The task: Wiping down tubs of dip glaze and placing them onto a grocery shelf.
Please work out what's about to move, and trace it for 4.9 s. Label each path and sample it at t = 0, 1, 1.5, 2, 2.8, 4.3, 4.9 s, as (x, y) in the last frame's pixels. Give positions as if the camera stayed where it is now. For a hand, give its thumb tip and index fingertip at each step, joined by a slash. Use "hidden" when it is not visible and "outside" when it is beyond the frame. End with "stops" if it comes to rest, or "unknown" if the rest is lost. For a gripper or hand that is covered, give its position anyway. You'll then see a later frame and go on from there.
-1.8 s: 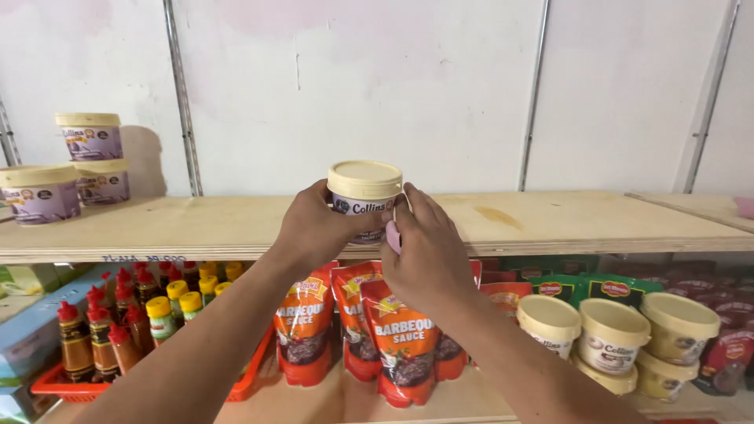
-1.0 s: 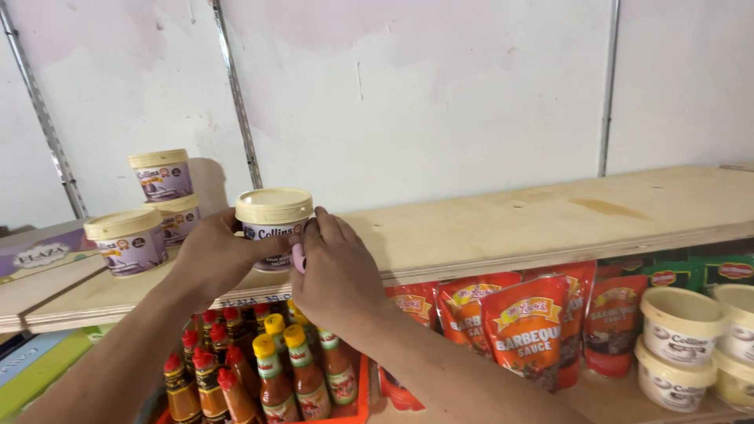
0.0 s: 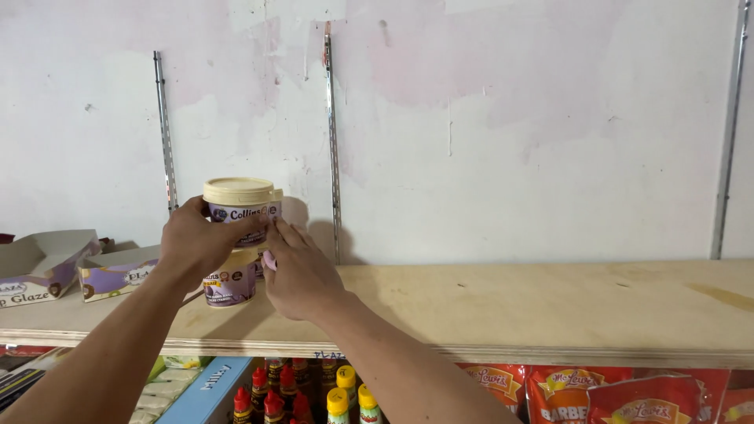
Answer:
pink wiping cloth: (269, 260) (263, 282) (264, 282) (263, 283) (265, 281) (444, 310) (738, 394)
left hand: (261, 223)/(229, 217) (251, 234)/(219, 226) (246, 233)/(221, 228) (250, 238)/(228, 234) (257, 266)/(205, 239) (431, 314)/(406, 317) (730, 407)/(715, 369)
right hand: (264, 257)/(273, 229) (259, 280)/(265, 250) (263, 286)/(267, 254) (263, 288)/(266, 255) (263, 284)/(270, 254) (467, 312)/(466, 304) (738, 391)/(720, 355)

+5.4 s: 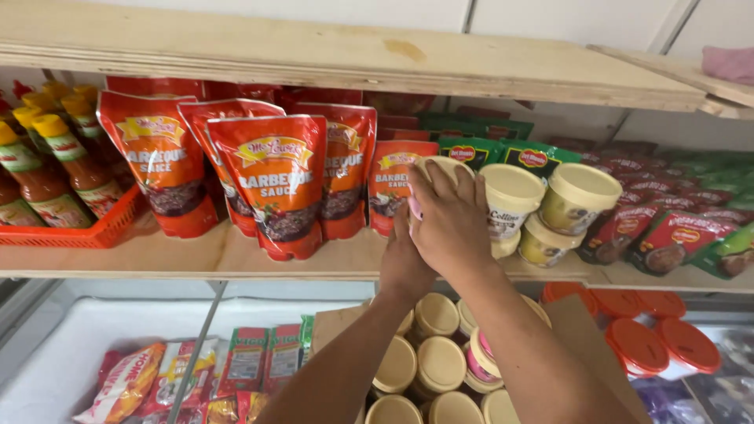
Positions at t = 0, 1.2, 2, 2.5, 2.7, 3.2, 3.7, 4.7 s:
pink wiping cloth: (416, 208) (405, 369) (412, 360) (443, 318) (442, 324) (418, 283) (396, 359) (258, 380)
white-label dip glaze tub: (445, 183) (411, 317) (410, 292) (428, 287) (434, 285) (417, 318) (403, 366) (270, 366)
left hand: (449, 255)/(416, 201) (415, 383)/(376, 320) (365, 271)/(416, 281) (412, 236)/(454, 238) (440, 255)/(474, 259) (393, 272)/(439, 261) (368, 334)/(410, 335) (259, 347)/(298, 342)
right hand: (412, 205)/(411, 168) (398, 360)/(406, 306) (390, 345)/(398, 280) (421, 246)/(435, 213) (428, 236)/(441, 248) (392, 327)/(414, 262) (365, 377)/(404, 321) (242, 395)/(252, 356)

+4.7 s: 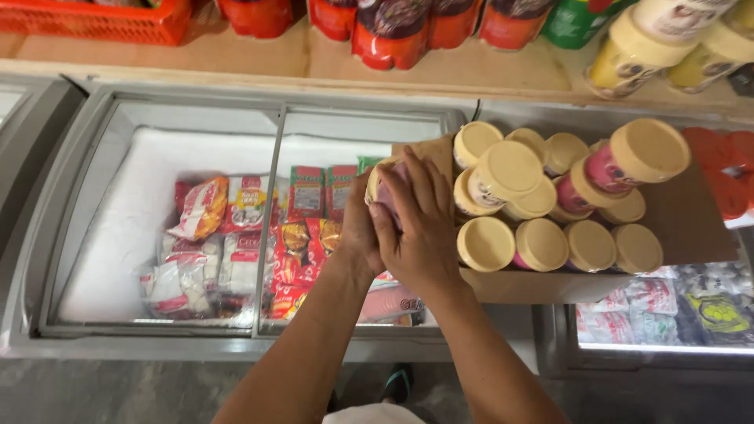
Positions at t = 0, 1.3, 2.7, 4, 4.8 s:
pink wiping cloth: (390, 194) (305, 204) (326, 261) hidden (348, 209)
white-label dip glaze tub: (386, 186) (344, 183) (314, 221) (365, 189) (341, 204)
left hand: (371, 168)/(413, 166) (307, 169)/(355, 172) (306, 215)/(300, 189) (373, 194)/(344, 154) (322, 178)/(359, 191)
right hand: (374, 207)/(382, 169) (308, 207)/(303, 183) (341, 221)/(336, 207) (414, 178)/(384, 170) (338, 195)/(352, 165)

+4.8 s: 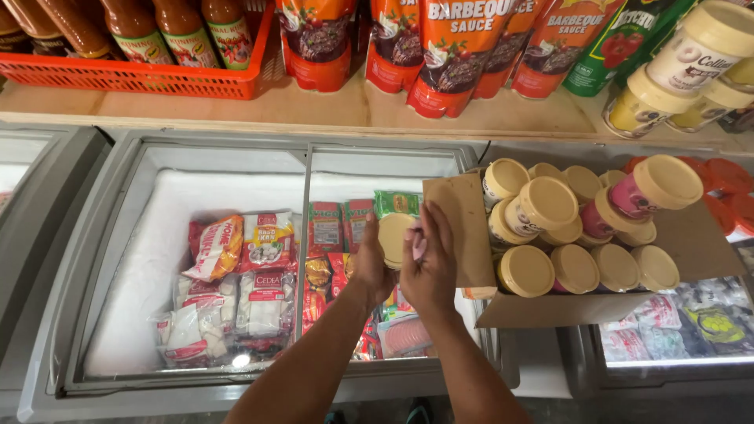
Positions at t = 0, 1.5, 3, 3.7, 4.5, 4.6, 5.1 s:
pink wiping cloth: (418, 244) hidden hidden outside outside outside outside
white-label dip glaze tub: (397, 240) (422, 255) (397, 149) outside outside outside outside
left hand: (372, 217)/(400, 227) (402, 219)/(428, 227) (353, 138)/(375, 147) outside outside outside outside
right hand: (408, 232)/(421, 205) (467, 201)/(423, 220) (374, 176)/(414, 110) outside outside outside outside

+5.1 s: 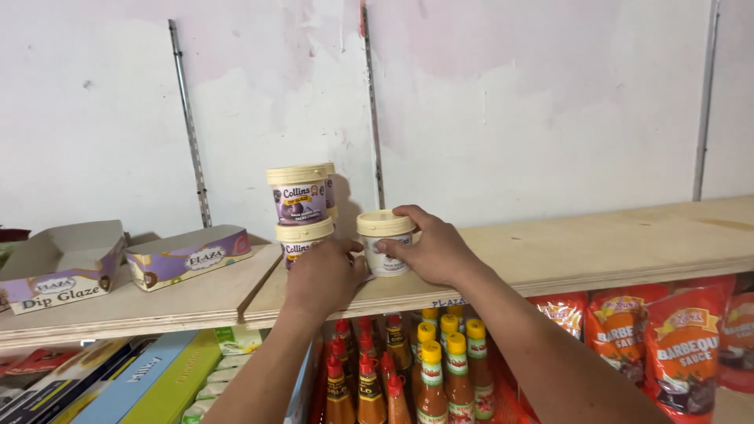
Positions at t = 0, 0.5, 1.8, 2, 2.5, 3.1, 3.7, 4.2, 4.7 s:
pink wiping cloth: (363, 271) (364, 277) (359, 281) (360, 282) (360, 280) (360, 283) (357, 284) (357, 285) (350, 282)
white-label dip glaze tub: (386, 241) (380, 238) (373, 227) (374, 228) (377, 226) (375, 227) stops
left hand: (362, 258)/(356, 254) (367, 265)/(362, 258) (348, 257)/(344, 259) (349, 259)/(344, 260) (348, 256)/(343, 258) (348, 258)/(343, 260) (346, 258)/(342, 261) (346, 260)/(340, 260) (349, 264)/(340, 260)
right hand: (378, 250)/(397, 213) (384, 252)/(388, 217) (383, 224)/(378, 208) (384, 225)/(376, 209) (391, 231)/(385, 203) (386, 222)/(385, 210) (376, 225)/(376, 212) (384, 242)/(405, 200) (458, 269)/(472, 269)

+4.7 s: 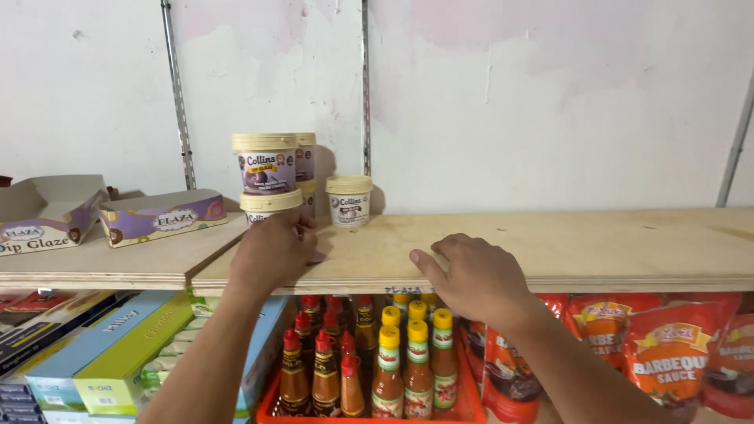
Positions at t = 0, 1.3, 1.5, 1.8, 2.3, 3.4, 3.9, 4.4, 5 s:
pink wiping cloth: (313, 254) (553, 295) (551, 301) (537, 294) (576, 320) hidden hidden hidden hidden
left hand: (313, 236)/(307, 231) (615, 304)/(612, 261) (614, 309)/(619, 265) (602, 307)/(610, 261) (625, 315)/(635, 253) outside outside outside outside
right hand: (419, 252)/(441, 255) (672, 323)/(682, 259) (672, 332)/(683, 261) (663, 328)/(675, 255) (739, 342)/outside outside outside outside outside

